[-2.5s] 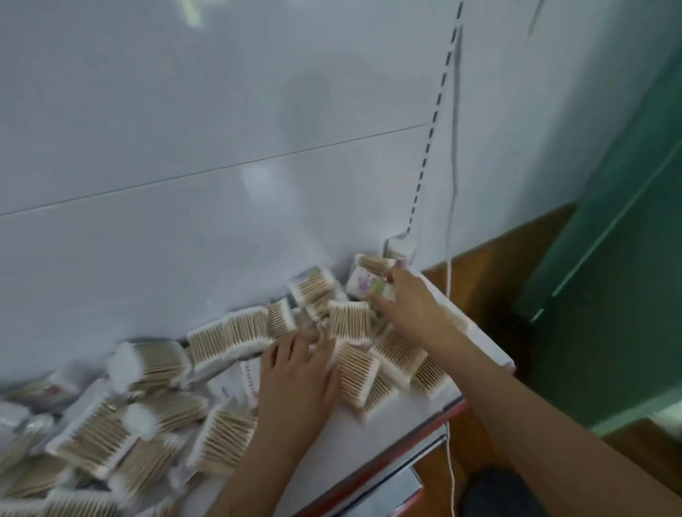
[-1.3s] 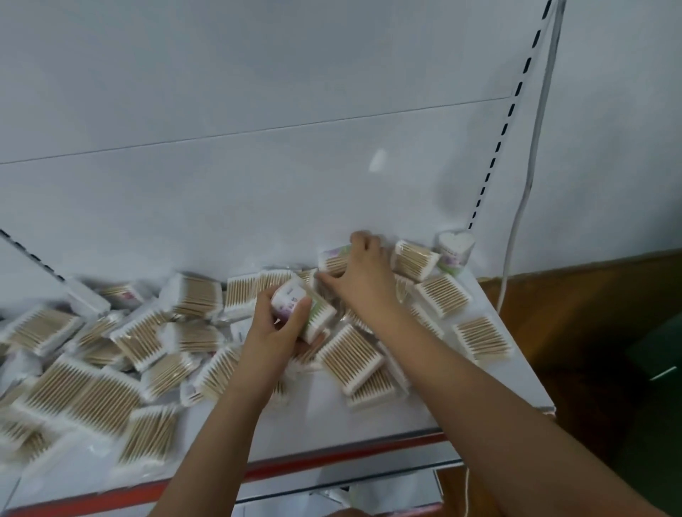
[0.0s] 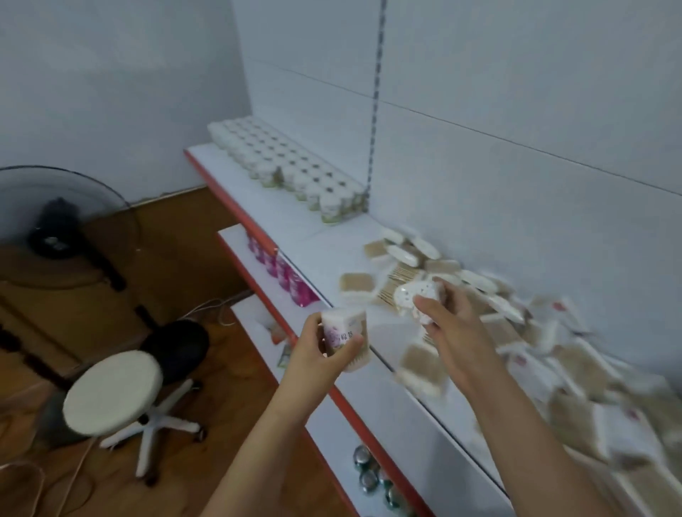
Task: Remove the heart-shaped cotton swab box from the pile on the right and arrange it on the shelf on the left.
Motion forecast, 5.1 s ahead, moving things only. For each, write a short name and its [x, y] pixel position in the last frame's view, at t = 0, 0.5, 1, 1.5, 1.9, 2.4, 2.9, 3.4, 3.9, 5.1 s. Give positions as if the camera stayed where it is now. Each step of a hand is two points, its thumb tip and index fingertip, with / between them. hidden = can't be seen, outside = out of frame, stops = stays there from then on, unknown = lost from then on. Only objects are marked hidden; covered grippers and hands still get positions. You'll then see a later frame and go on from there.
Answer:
heart-shaped cotton swab box: [345, 336] [271, 224] [266, 205] [271, 192] [274, 179] stops
heart-shaped cotton swab box: [419, 298] [331, 238] [310, 229] [317, 233] [317, 233] [313, 233] [310, 232] [281, 199] [288, 195] hidden
left hand: [361, 337]/[345, 317] [281, 229]/[264, 211] [271, 213]/[264, 196] [269, 198]/[269, 182] [274, 185]/[270, 173] [270, 188]/[265, 179] [293, 218]/[302, 211] [280, 198]/[280, 181] [285, 201]/[285, 184] [450, 351]/[488, 342]
right hand: [408, 298]/[425, 277] [310, 234]/[337, 217] [278, 211]/[301, 192] [273, 208]/[290, 206] [275, 223]/[290, 220] [281, 198]/[288, 197] [308, 222]/[318, 227] [291, 211]/[283, 213] [295, 218]/[288, 217] [539, 289]/[600, 281]

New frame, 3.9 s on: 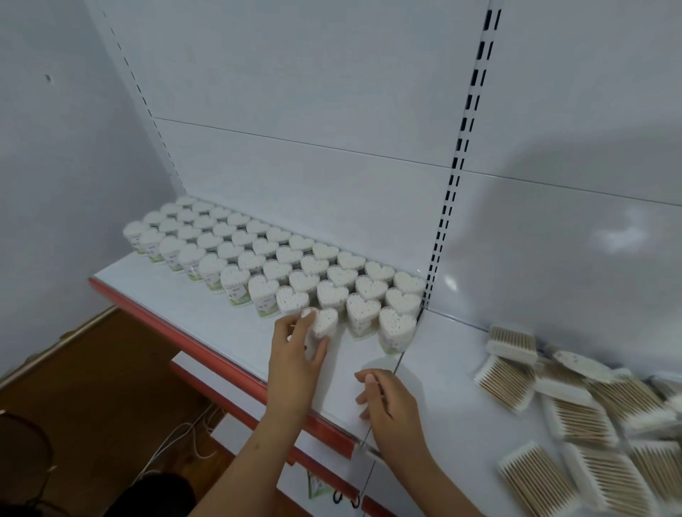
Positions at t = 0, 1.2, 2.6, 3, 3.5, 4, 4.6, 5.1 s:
heart-shaped cotton swab box: hidden hidden hidden hidden hidden outside outside [366, 385]
left hand: [326, 341]/[315, 313] outside unknown

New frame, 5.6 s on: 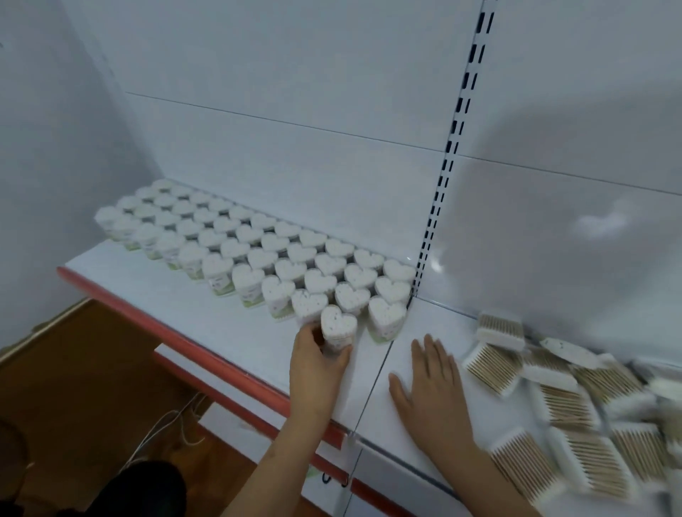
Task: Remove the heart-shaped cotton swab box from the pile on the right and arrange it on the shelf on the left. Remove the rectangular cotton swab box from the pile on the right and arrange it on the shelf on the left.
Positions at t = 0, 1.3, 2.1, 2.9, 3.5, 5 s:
rectangular cotton swab pack: [500, 330] [500, 330] [494, 330] [438, 296] [439, 284] [439, 284]
rectangular cotton swab pack: [571, 353] [571, 353] [571, 353] [571, 353] [557, 320] [436, 296]
rectangular cotton swab pack: [548, 368] [548, 368] [548, 368] [548, 368] [548, 368] [563, 368]
left hand: [350, 346]/[328, 324] [345, 334]/[336, 309] [448, 366]/[455, 351] [452, 364]/[453, 327] [454, 351]/[454, 328] [496, 391]/[507, 360]
right hand: [394, 373]/[417, 344] [373, 329]/[394, 306] [504, 340]/[502, 320] [448, 294]/[459, 278] [553, 314]/[549, 308] [574, 377]/[573, 372]

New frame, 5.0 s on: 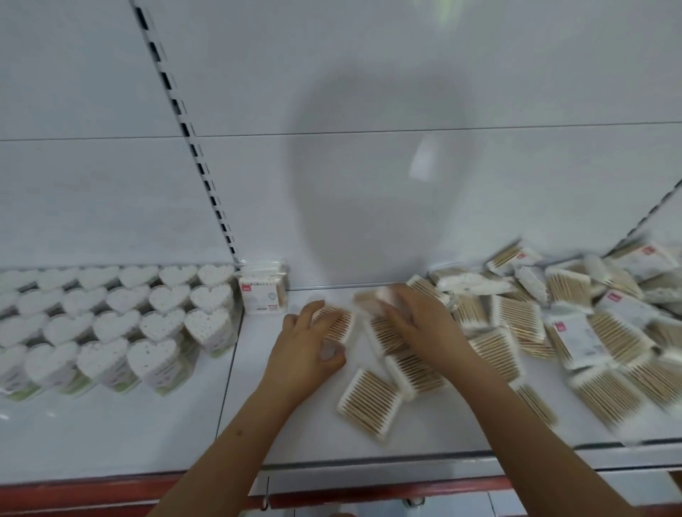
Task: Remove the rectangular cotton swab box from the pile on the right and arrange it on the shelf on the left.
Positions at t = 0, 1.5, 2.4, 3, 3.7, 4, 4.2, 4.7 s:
rectangular cotton swab pack: [376, 302] [275, 336] [242, 318] [249, 314] stops
rectangular cotton swab pack: [336, 325] [278, 309] [255, 291] stops
rectangular cotton swab pack: [370, 402] [370, 402] [370, 402] [372, 391] [340, 357] [339, 359] [329, 354] [313, 361]
rectangular cotton swab pack: [416, 372] [416, 372] [416, 372] [416, 372] [416, 371] [360, 377] [359, 366] [332, 371]
left hand: [338, 346]/[341, 314] [269, 330]/[276, 323] [258, 362]/[258, 326] [355, 430]/[376, 374] [333, 350]/[336, 355] [342, 351]/[343, 351] [337, 354]/[335, 344] [326, 380]/[328, 351]
right hand: [384, 306]/[383, 302] [282, 328]/[296, 305] [283, 321]/[291, 301] [369, 436]/[384, 390] [395, 381]/[432, 350] [339, 391]/[360, 334] [354, 385]/[364, 323] [338, 354]/[334, 340]

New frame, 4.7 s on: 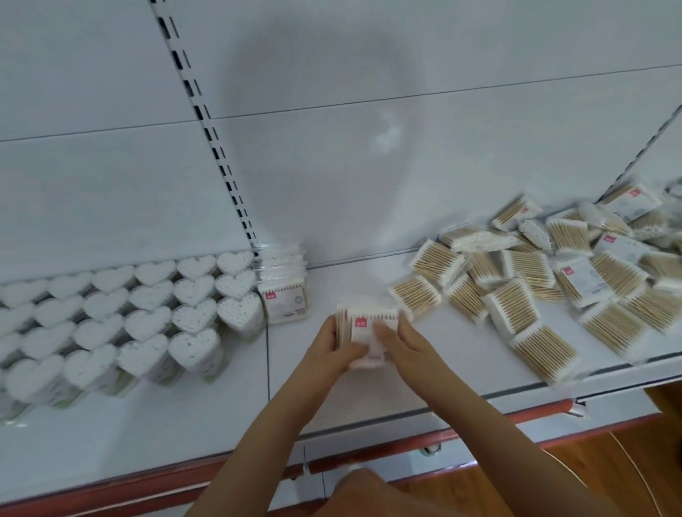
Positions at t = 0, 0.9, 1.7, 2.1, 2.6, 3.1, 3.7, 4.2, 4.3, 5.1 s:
rectangular cotton swab pack: [350, 330] [285, 311] [283, 301] stops
rectangular cotton swab pack: [372, 337] [290, 329] stops
rectangular cotton swab pack: [416, 295] [416, 295] [406, 296] [411, 316] [401, 311] [424, 313] [362, 320] [365, 264] [353, 253] [319, 246]
rectangular cotton swab pack: [545, 351] [545, 351] [545, 351] [545, 351] [529, 344] [491, 328] [383, 325] [368, 287] [355, 276] [322, 265]
left hand: [367, 346]/[362, 320] [283, 343]/[274, 330] [351, 353]/[355, 343] [377, 339]/[375, 311] [401, 314]/[410, 316] [405, 307]/[419, 305] [384, 331]/[374, 314] [317, 335]/[307, 314] [301, 337]/[289, 305] [293, 346]/[292, 305]
right hand: [376, 321]/[369, 308] [293, 324]/[298, 318] [389, 308]/[412, 282] [402, 340]/[419, 299] [504, 347]/[533, 307] [509, 324]/[500, 333] [382, 329]/[395, 287] [363, 280]/[371, 266] [351, 271]/[361, 257] [330, 264]/[331, 264]

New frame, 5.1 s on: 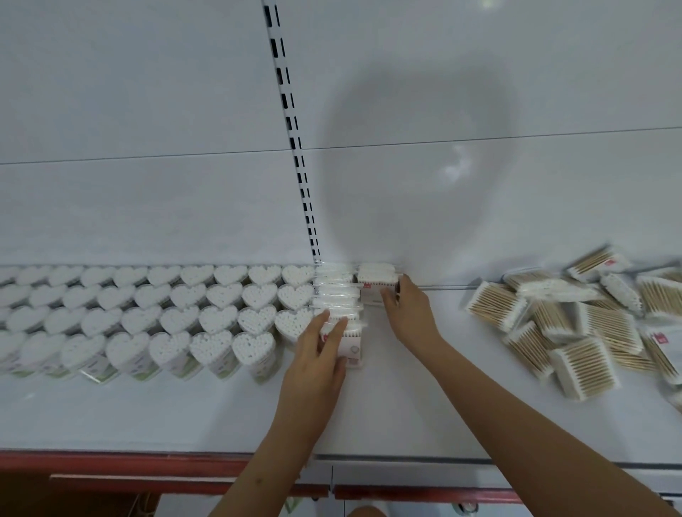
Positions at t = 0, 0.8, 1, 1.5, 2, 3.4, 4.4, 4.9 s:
rectangular cotton swab pack: [584, 368] [584, 368] [584, 368] [584, 378] [510, 379] [467, 372] [385, 293] [378, 290]
rectangular cotton swab pack: [531, 349] [531, 349] [531, 349] [531, 349] [531, 349] [483, 378] [388, 316] [376, 315]
left hand: [340, 363]/[345, 324] [351, 366]/[351, 321] [394, 363]/[408, 343] [496, 387]/[509, 366] [507, 389]/[504, 371] [484, 385]/[480, 368] [388, 415]/[402, 379] [386, 412]/[399, 381]
right hand: [386, 290]/[387, 290] [387, 297]/[366, 257] [468, 306]/[485, 269] [573, 386]/[602, 358] [545, 376]/[557, 349] [480, 356]/[482, 335] [386, 310]/[400, 292] [355, 329]/[364, 304]

